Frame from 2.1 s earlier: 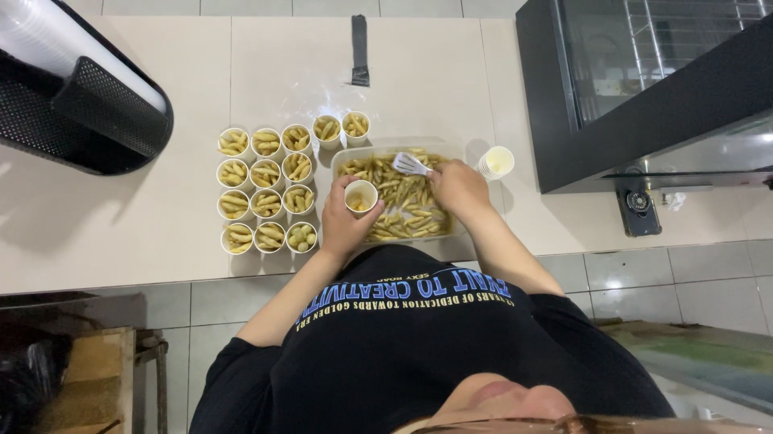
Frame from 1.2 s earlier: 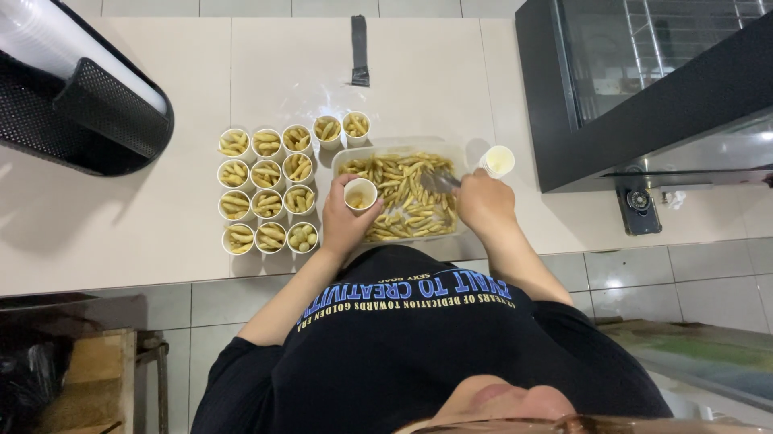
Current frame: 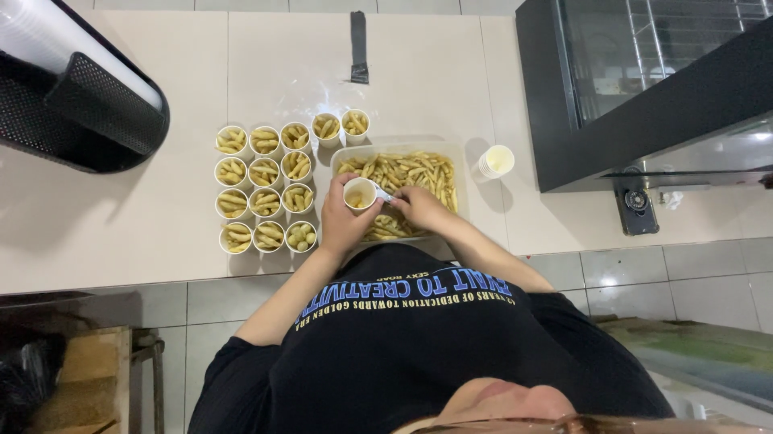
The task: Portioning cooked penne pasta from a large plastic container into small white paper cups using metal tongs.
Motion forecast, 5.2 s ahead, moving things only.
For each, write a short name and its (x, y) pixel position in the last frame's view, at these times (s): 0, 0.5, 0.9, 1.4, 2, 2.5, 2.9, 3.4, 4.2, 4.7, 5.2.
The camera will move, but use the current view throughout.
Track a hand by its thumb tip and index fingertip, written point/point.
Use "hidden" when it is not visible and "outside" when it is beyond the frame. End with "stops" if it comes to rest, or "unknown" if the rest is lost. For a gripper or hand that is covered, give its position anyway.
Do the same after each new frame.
metal tongs: (388, 197) (408, 173) (439, 167) (438, 163) (428, 166) (414, 162) (400, 175) (426, 172) (447, 189) (416, 224) (394, 220)
white paper cup: (359, 194) (361, 195) (362, 195) (362, 195) (363, 195) (362, 195) (361, 196) (364, 194) (374, 203) stops
left hand: (379, 201)/(355, 177) (381, 202)/(357, 178) (382, 202)/(357, 177) (382, 202)/(357, 178) (382, 202)/(358, 179) (382, 202)/(358, 178) (382, 201)/(358, 177) (386, 203)/(362, 177) (394, 210)/(371, 183) stops
right hand: (392, 202)/(395, 201) (419, 182)/(420, 180) (449, 177)/(455, 175) (450, 174)/(457, 173) (432, 176)/(423, 157) (431, 169)/(429, 160) (419, 183)/(413, 170) (437, 184)/(440, 175) (453, 202)/(465, 200) (428, 223)/(431, 221) (398, 224)/(399, 220)

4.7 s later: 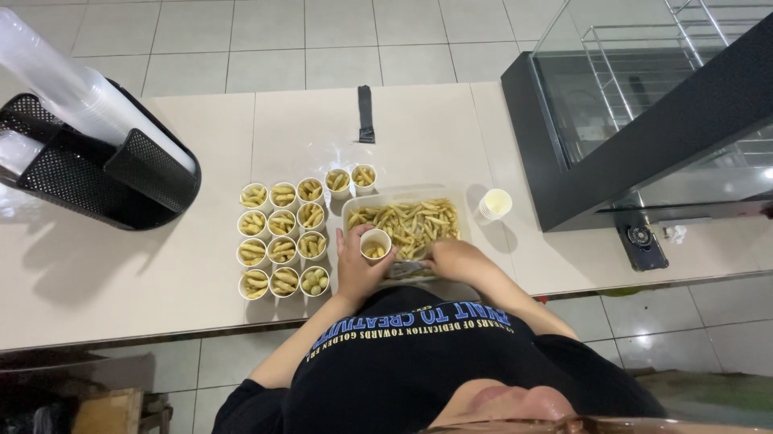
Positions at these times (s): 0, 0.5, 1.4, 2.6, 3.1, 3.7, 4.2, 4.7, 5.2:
metal tongs: (418, 266) (398, 266) (428, 217) (400, 250) (398, 248) (399, 230) (438, 214) (459, 209) (425, 229)
right hand: (429, 265)/(432, 264) (402, 269)/(403, 265) (436, 224)/(439, 221) (406, 252)/(411, 251) (395, 252)/(401, 253) (411, 237)/(409, 236) (445, 222)/(452, 224) (466, 220)/(475, 222) (438, 240)/(439, 231)

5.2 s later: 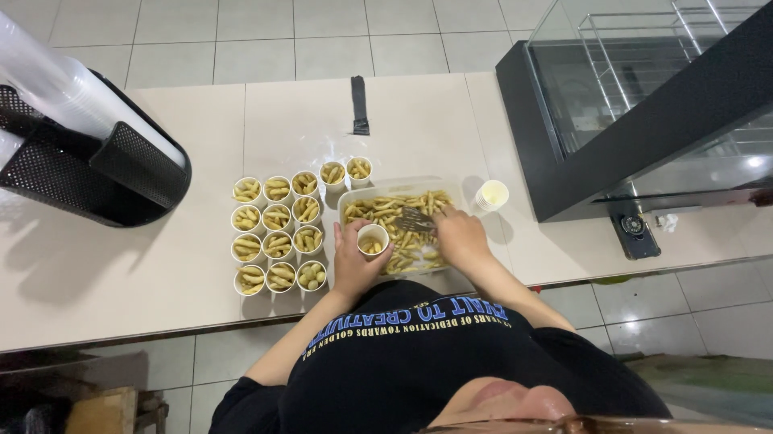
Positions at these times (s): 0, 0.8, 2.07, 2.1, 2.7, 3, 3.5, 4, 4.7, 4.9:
metal tongs: (423, 223) (407, 230) (403, 230) (403, 229) (400, 222) (414, 210) (412, 245) (420, 255) (393, 250) (392, 233)
right hand: (436, 234)/(437, 225) (418, 237)/(416, 229) (414, 234)/(413, 228) (414, 234)/(414, 228) (419, 227)/(411, 218) (428, 220)/(422, 209) (418, 251)/(417, 245) (439, 253)/(448, 250) (397, 252)/(393, 250) (400, 238)/(397, 240)

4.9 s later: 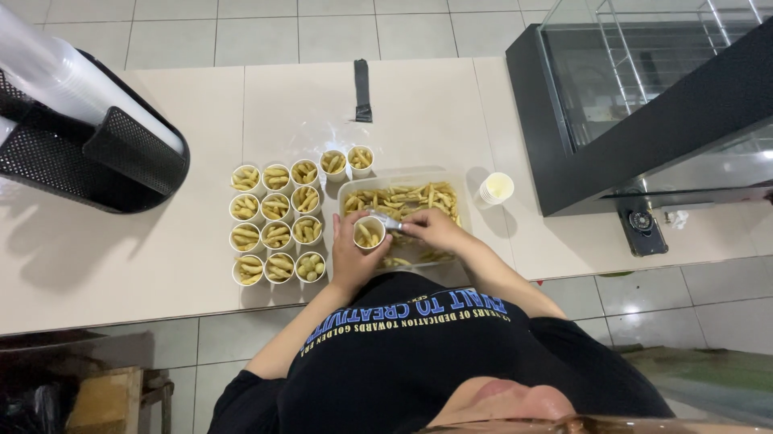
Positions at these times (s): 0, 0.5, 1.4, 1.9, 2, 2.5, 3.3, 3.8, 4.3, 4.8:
metal tongs: (394, 224) (423, 200) (451, 230) (405, 239) (398, 238) (396, 237) (394, 227) (418, 203) (456, 193) (427, 197)
right hand: (402, 230)/(399, 231) (430, 208)/(433, 207) (458, 233)/(475, 232) (415, 241)/(419, 242) (404, 242)/(411, 241) (395, 242)/(399, 240) (405, 235)/(407, 235) (426, 212)/(428, 212) (463, 204)/(474, 206) (437, 215)/(426, 194)

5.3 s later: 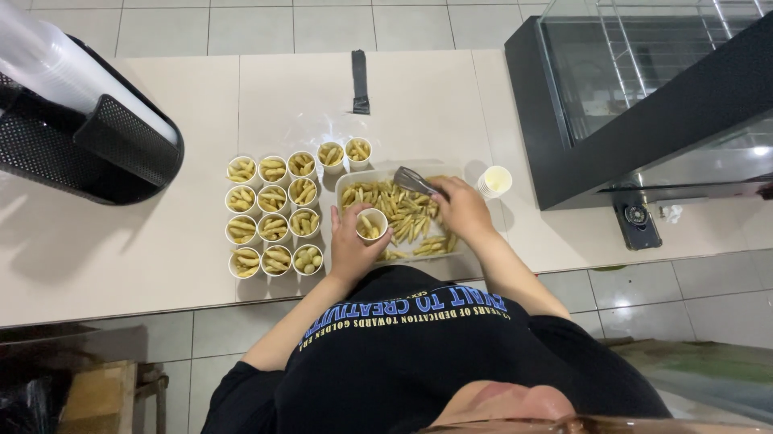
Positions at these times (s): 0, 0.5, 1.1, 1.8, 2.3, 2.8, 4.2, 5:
metal tongs: (422, 184) (425, 185) (431, 215) (394, 221) (387, 211) (415, 187) (390, 224) (420, 192)
right hand: (436, 193)/(432, 180) (433, 202)/(428, 183) (440, 220)/(443, 223) (403, 226)/(405, 225) (399, 218)/(395, 220) (425, 194)/(428, 192) (393, 228)/(397, 222) (427, 200)/(430, 195)

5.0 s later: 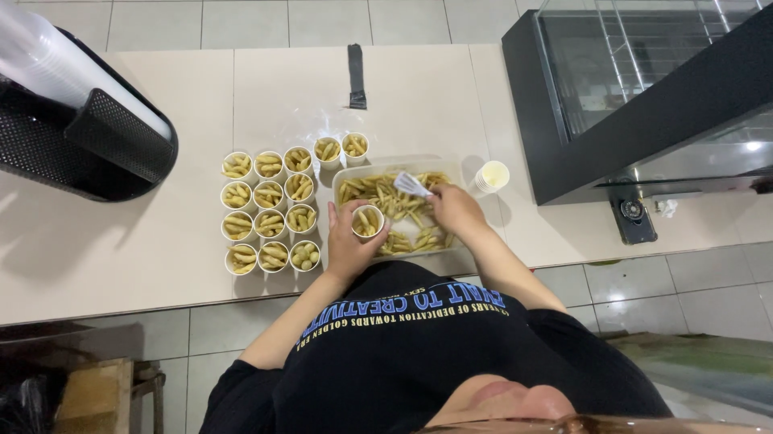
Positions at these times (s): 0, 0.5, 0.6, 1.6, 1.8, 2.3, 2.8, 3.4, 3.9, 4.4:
metal tongs: (419, 189) (444, 182) (431, 186) (426, 187) (428, 186) (410, 194) (429, 190) (429, 212) (422, 220) (384, 215)
right hand: (426, 198)/(429, 193) (450, 194)/(459, 192) (441, 193)/(448, 193) (438, 193)/(440, 193) (440, 193)/(442, 193) (429, 202)/(425, 197) (437, 197)/(440, 191) (435, 220)/(442, 221) (435, 219)/(450, 222) (389, 219)/(393, 219)

